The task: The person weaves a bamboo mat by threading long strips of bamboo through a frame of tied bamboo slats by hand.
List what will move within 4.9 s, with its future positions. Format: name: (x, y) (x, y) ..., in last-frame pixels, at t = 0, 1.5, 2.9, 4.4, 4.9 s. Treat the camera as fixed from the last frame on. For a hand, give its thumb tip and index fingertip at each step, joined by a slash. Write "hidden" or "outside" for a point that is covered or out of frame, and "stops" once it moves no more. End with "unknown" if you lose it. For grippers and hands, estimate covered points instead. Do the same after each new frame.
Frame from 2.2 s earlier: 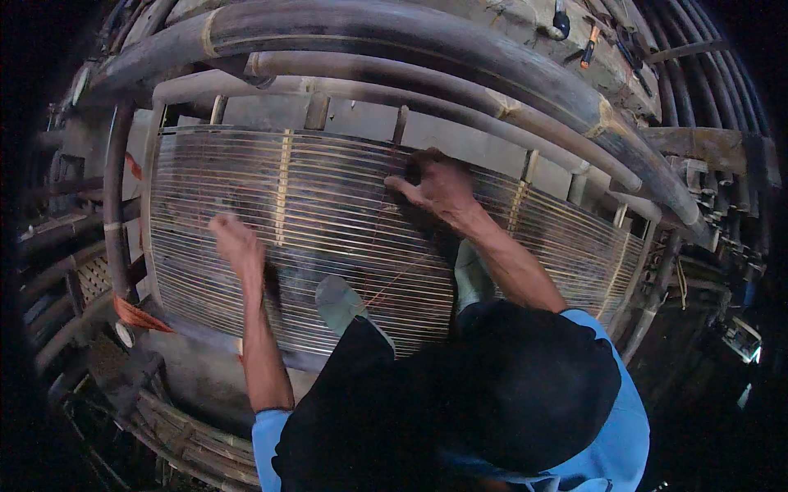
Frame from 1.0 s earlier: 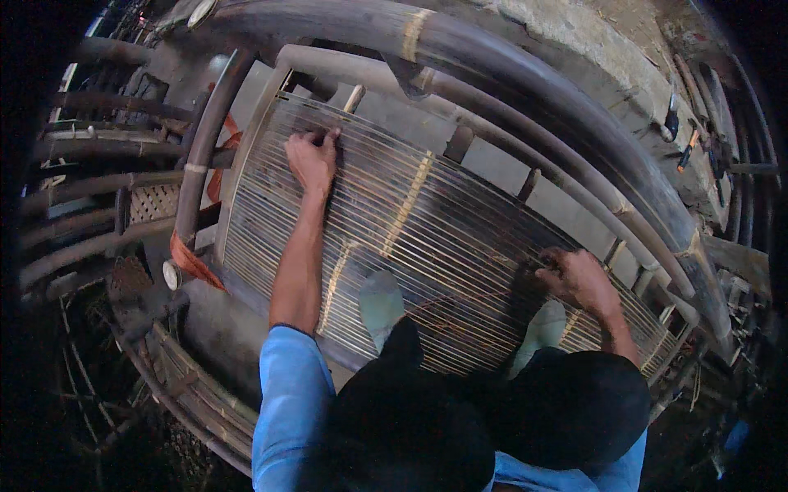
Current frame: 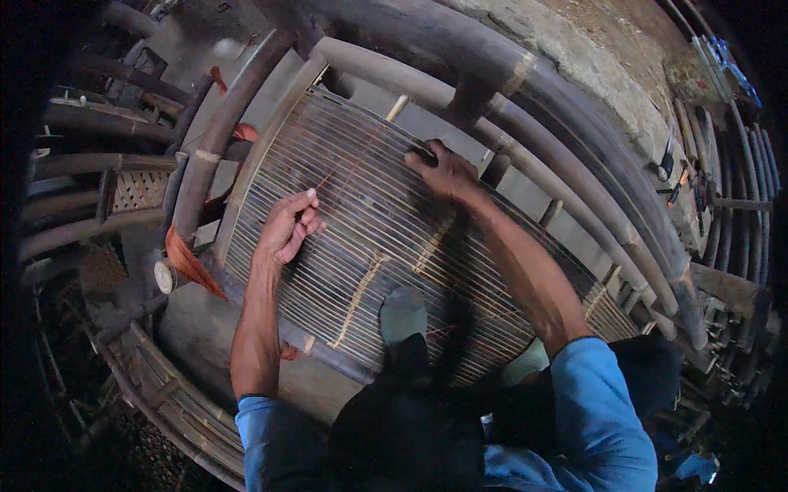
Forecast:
thin orange binding twine: (335, 172) (379, 119) (350, 144) (295, 152) hidden
left hand: (308, 186)/(313, 200) (372, 95)/(372, 88) (356, 106)/(345, 97) (240, 159)/(254, 155) (301, 130)/(301, 133)
right hand: (408, 157)/(427, 146) (405, 126)/(410, 125) (430, 142)/(439, 155) (533, 306)/(528, 291) (588, 404)/(583, 406)

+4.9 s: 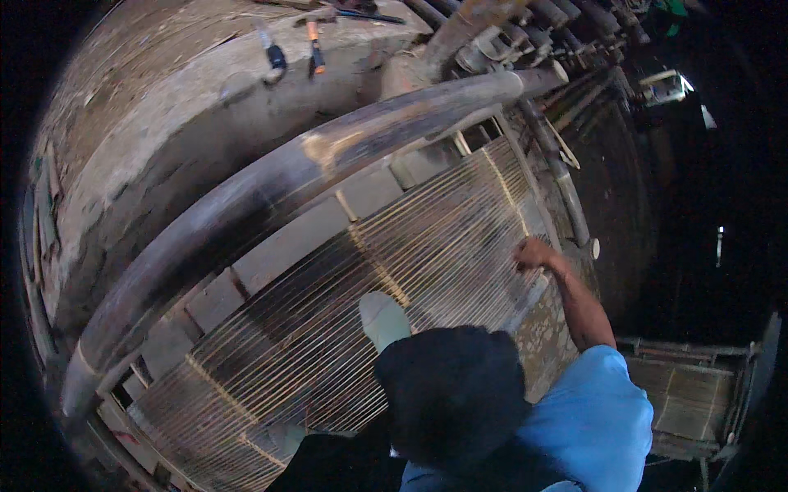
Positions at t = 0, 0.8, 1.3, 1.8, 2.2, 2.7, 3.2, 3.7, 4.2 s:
long thin bamboo strip: hidden hidden hidden (568, 173) (593, 189) (454, 257) (293, 342) (268, 328) (259, 322)
left hand: (157, 429)/(161, 424) (134, 363)/(138, 361) (121, 387)/(125, 384) (127, 379)/(132, 375) (147, 358)/(153, 352) (382, 286)/(372, 262) (228, 375)/(220, 362) (167, 382)/(158, 369) (163, 382)/(152, 373)
right hand: (517, 256)/(517, 260) (578, 173)/(570, 177) (565, 157)/(562, 164) (563, 164)/(557, 162) (593, 195)/(590, 195) (364, 299)/(352, 293) (400, 294)/(395, 275) (394, 267)/(401, 262) (377, 258)/(387, 254)

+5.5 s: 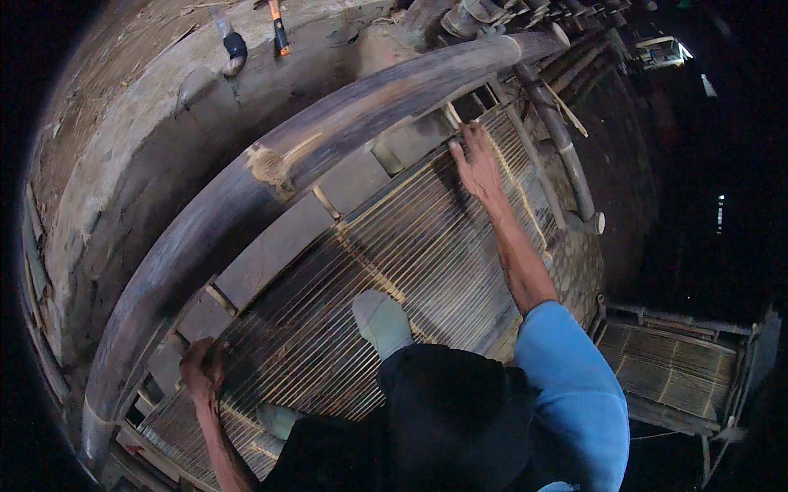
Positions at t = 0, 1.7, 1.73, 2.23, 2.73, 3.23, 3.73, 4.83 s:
long thin bamboo strip: (318, 242) (220, 316) (220, 318) (222, 325) (228, 306) stops
thin orange binding twine: hidden hidden hidden hidden hidden (173, 485) hidden (174, 453)
left hand: (216, 350)/(208, 342) (142, 409)/(136, 405) (142, 409)/(136, 404) (148, 414)/(148, 416) (160, 417)/(158, 420) outside (130, 438)/(124, 431) outside
right hand: (451, 146)/(464, 124) (272, 268)/(279, 256) (270, 268)/(280, 258) (279, 261)/(293, 257) (258, 300)/(245, 281) (214, 423)/(207, 416) (156, 396)/(155, 391) (159, 395)/(157, 378)

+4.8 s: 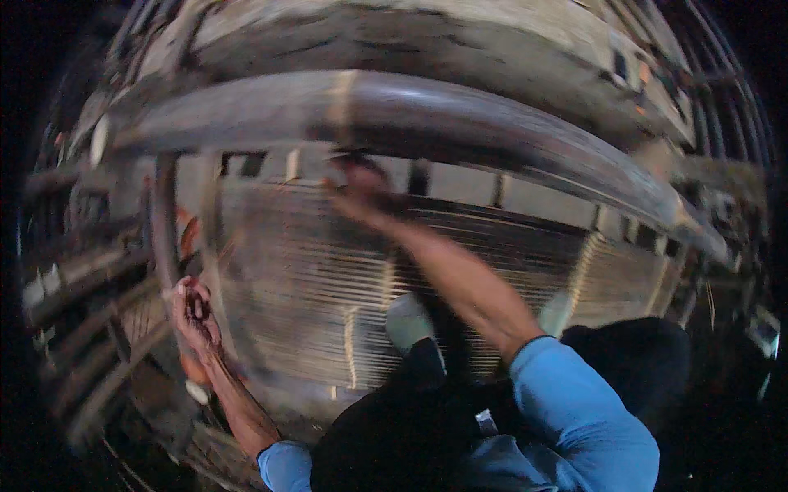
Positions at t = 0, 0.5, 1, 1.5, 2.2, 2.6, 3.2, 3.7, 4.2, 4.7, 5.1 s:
thin orange binding twine: (252, 240) (283, 237) (287, 190) (279, 220) hidden hidden hidden hidden hidden hidden hidden
thin orange binding twine: hidden hidden hidden hidden hidden (468, 247) (458, 239) (464, 220) (475, 218) (453, 258) (468, 269)
left hand: (186, 286)/(192, 274) (216, 339)/(203, 337) (283, 205)/(276, 206) (214, 219)/(232, 241) (460, 229)/(437, 221) (486, 222)/(468, 223) (473, 251)/(467, 237) (450, 179)/(442, 174) (485, 193)/(487, 177) (415, 332)/(414, 346) (320, 366)/(308, 349)
right hand: (321, 184)/(329, 170) (341, 185)/(356, 184) (337, 184)/(356, 187) (345, 185)/(357, 183) (516, 196)/(517, 195) (531, 210)/(528, 208) (511, 274)/(500, 251) (517, 199)/(515, 187) (530, 215)/(523, 211) (530, 198)/(529, 180) (508, 203)/(508, 206)

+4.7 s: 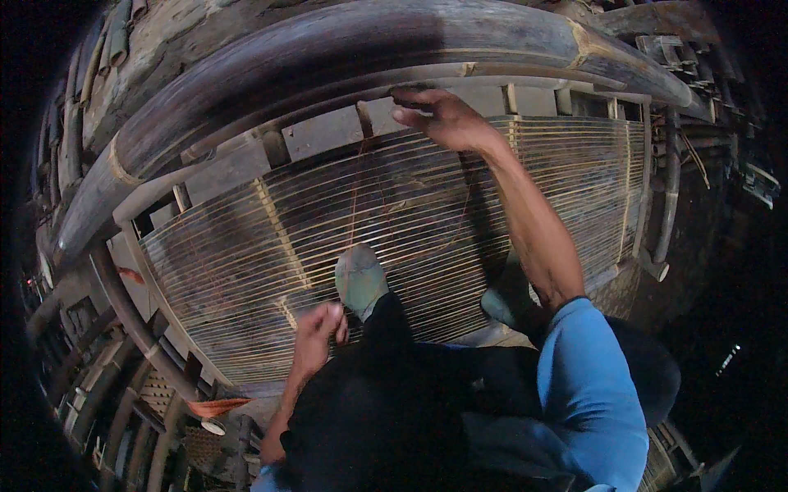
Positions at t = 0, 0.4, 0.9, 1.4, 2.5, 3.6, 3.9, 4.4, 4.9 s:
thin orange binding twine: (355, 215) (376, 220) (370, 173) (372, 179) (358, 176) (365, 204) (347, 218) (458, 203) hidden
left hand: (337, 308)/(345, 322) (293, 367)/(278, 355) (352, 173)/(346, 168) (344, 199)/(330, 192) (343, 192)/(340, 194) (314, 219)/(340, 248) (325, 232)/(338, 246) (271, 174)/(235, 182) (467, 154)/(459, 144)
right hand: (395, 118)/(394, 99) (386, 133)/(396, 136) (383, 134)/(373, 124) (377, 133)/(369, 128) (381, 135)/(377, 133) (359, 211)/(373, 200) (391, 215)/(384, 197) (542, 117)/(538, 107) (517, 116)/(518, 113)

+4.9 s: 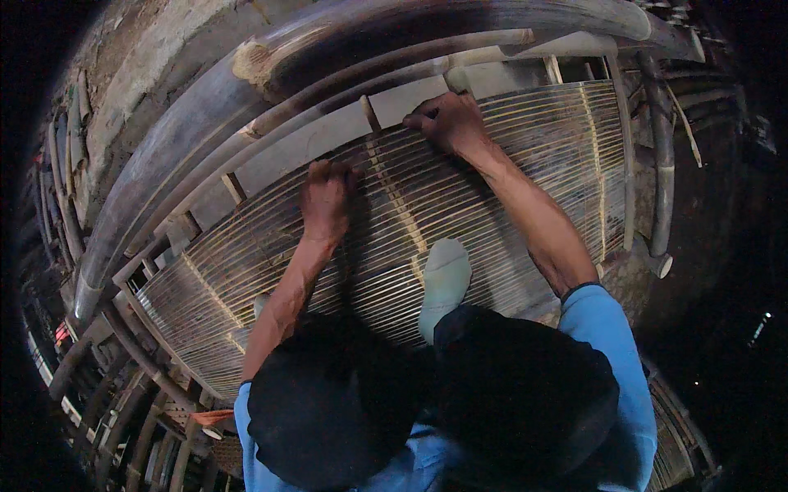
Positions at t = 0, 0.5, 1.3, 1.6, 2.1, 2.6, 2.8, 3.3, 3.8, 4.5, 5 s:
thin orange binding twine: (366, 166) (358, 175) (371, 213) (342, 242) (291, 255) (388, 123) (376, 125) (393, 177) (309, 216) (342, 249) hidden
left hand: (356, 181)/(343, 173) (349, 192)/(340, 179) (343, 238)/(340, 253) (295, 295)/(308, 327) (179, 267)/(188, 281) (373, 137)/(375, 125) (359, 133)/(365, 121) (410, 211)/(412, 196) (268, 259)/(282, 257) (344, 282)/(336, 311) (287, 301)/(287, 293)
right hand: (412, 119)/(420, 113) (370, 145)/(366, 131) (377, 201)/(381, 191) (369, 211)/(384, 213) (402, 243)/(406, 221) (398, 118)/(395, 111) (402, 122)/(400, 121) (655, 325)/(637, 331) (376, 108)/(381, 106) (361, 196)/(369, 176) (410, 176)/(421, 150)

